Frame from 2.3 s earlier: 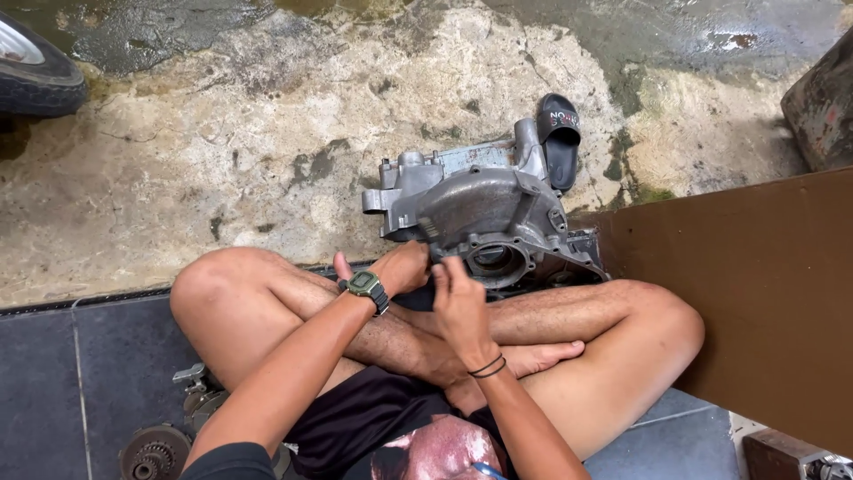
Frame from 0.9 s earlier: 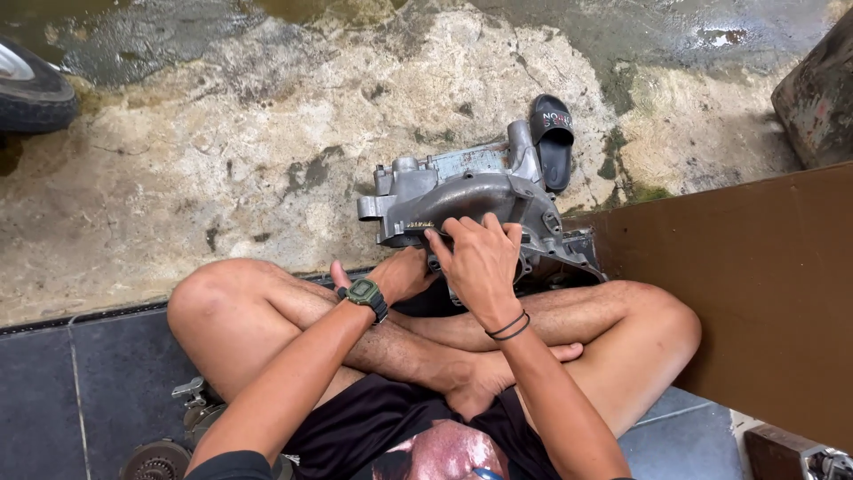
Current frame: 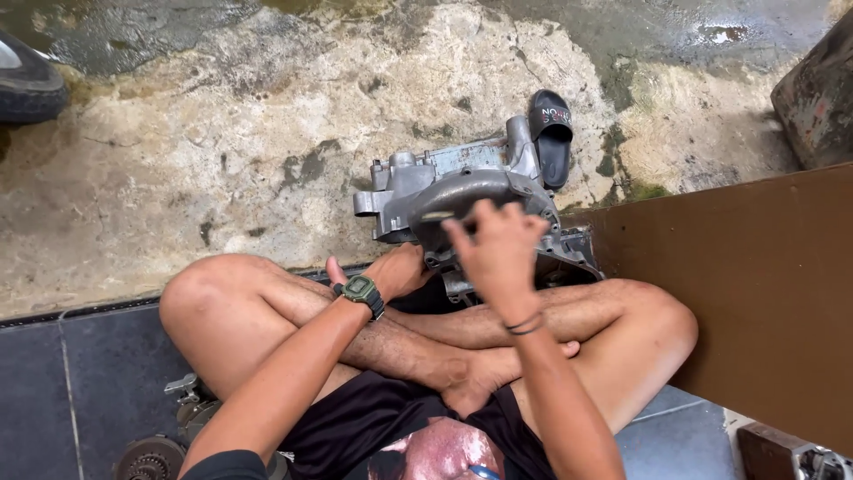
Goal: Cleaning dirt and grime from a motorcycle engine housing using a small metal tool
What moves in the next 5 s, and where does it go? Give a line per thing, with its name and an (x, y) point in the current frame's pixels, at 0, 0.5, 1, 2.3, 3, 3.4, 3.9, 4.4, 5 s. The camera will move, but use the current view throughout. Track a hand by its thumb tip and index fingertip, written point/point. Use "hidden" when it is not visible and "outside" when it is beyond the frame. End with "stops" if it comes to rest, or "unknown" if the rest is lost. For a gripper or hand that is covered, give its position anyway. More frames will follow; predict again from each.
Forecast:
small wire brush with black handle: (457, 221) (435, 244) (458, 239) (487, 207) (435, 231) (481, 216) (436, 227) (425, 224) (515, 217)
right hand: (446, 223)/(469, 225) (426, 249)/(447, 249) (452, 245)/(475, 245) (477, 213)/(502, 216) (423, 234)/(445, 240) (464, 219)/(490, 229) (423, 231)/(446, 238) (412, 227)/(433, 233) (503, 219)/(526, 229)

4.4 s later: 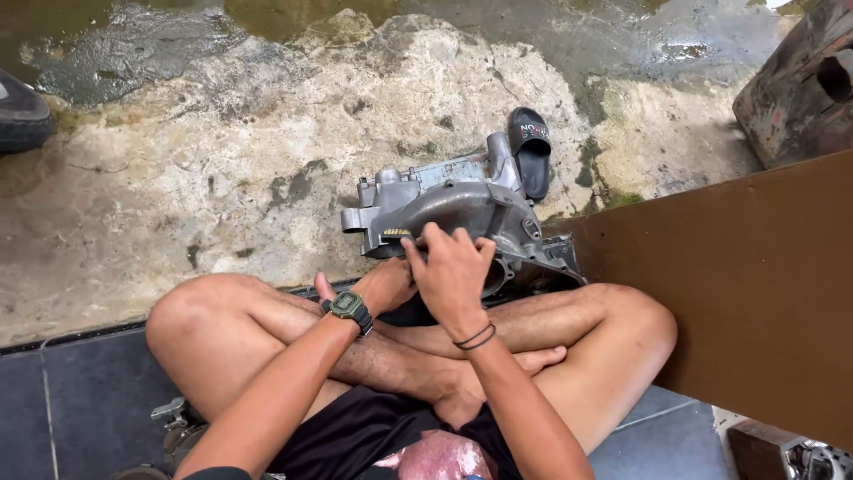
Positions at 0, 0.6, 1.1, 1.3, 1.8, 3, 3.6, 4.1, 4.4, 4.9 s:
small wire brush with black handle: (414, 239) (500, 229) (487, 234) (425, 248) (441, 236) (422, 244) (485, 219) (484, 219) (446, 232) (386, 252)
left hand: (418, 279)/(407, 284) (423, 284)/(407, 283) (419, 281)/(404, 279) (417, 282)/(405, 282) (415, 281)/(404, 280) (407, 280)/(407, 258) (409, 280)/(404, 261) (412, 282)/(408, 257) (417, 282)/(412, 260) (422, 281)/(416, 261)
right hand: (402, 243)/(422, 248) (490, 232)/(512, 241) (474, 237)/(497, 245) (414, 254)/(437, 256) (427, 239)/(454, 243) (412, 249)/(432, 252) (470, 221)/(498, 230) (472, 218)/(495, 228) (382, 255)/(393, 253) (385, 254)/(401, 253)

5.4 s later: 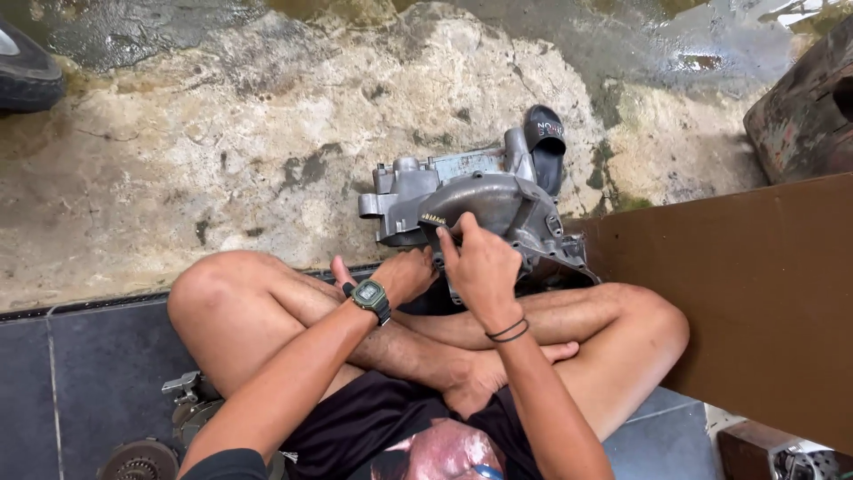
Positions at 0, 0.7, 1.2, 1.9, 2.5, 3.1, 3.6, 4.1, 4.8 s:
small wire brush with black handle: (445, 229) (509, 218) (478, 227) (489, 211) (482, 221) (434, 226) (545, 254) (554, 268) (581, 271)
left hand: (434, 273)/(423, 248) (450, 283)/(422, 268) (443, 271)/(415, 271) (433, 267)/(414, 260) (432, 268)/(417, 261) (430, 267)/(412, 270) (446, 266)/(420, 269) (433, 262)/(420, 244) (419, 268)/(406, 233)
right hand: (440, 231)/(458, 238) (483, 219)/(513, 219) (449, 228)/(485, 229) (461, 208)/(496, 213) (451, 220)/(489, 226) (409, 229)/(442, 231) (544, 270)/(541, 252) (553, 289)/(544, 276) (574, 298)/(561, 289)

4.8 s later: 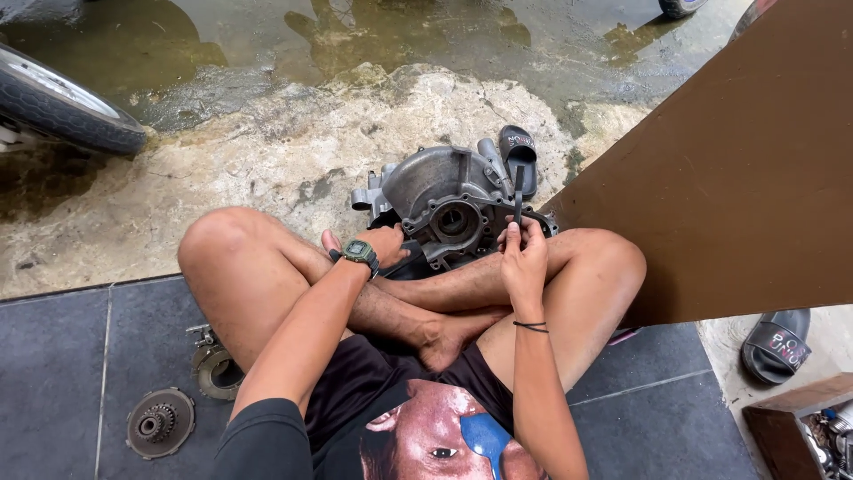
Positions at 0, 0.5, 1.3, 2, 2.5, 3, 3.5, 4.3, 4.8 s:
small wire brush with black handle: (517, 203) (513, 200) (463, 193) (462, 193) (414, 209) (458, 183) (460, 175) (437, 180) (414, 197)
left hand: (407, 249)/(396, 223) (391, 242)/(384, 248) (415, 258)/(395, 235) (411, 251)/(400, 242) (374, 235)/(370, 224) (410, 216)/(385, 235) (422, 213)/(381, 241) (427, 195)/(381, 236) (427, 195)/(382, 235)
right hand: (515, 226)/(505, 222) (516, 214)/(506, 211) (474, 208)/(473, 195) (452, 216)/(449, 206) (426, 227)/(426, 219) (450, 205)/(449, 201) (459, 193)/(457, 189) (442, 200)/(441, 198) (422, 220)/(422, 214)

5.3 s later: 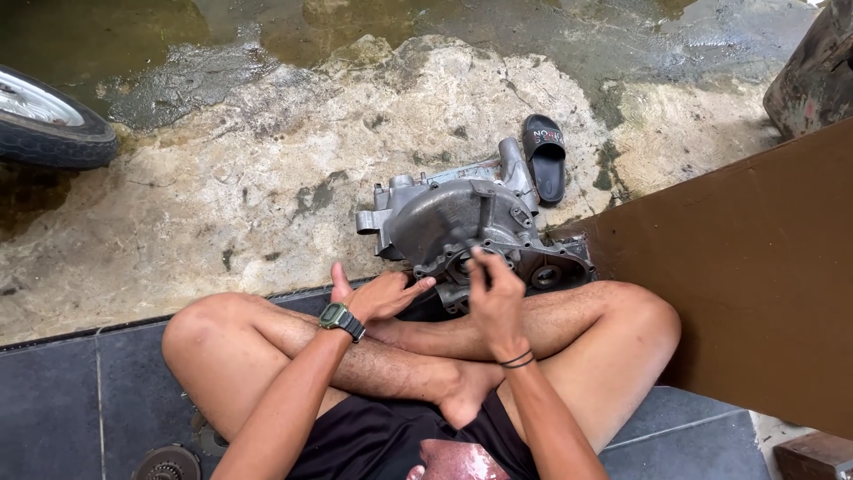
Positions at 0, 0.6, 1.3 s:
small wire brush with black handle: (482, 227) (422, 257) (481, 230)
right hand: (470, 261)/(468, 256) (431, 283)/(432, 277) (475, 265)/(474, 257)

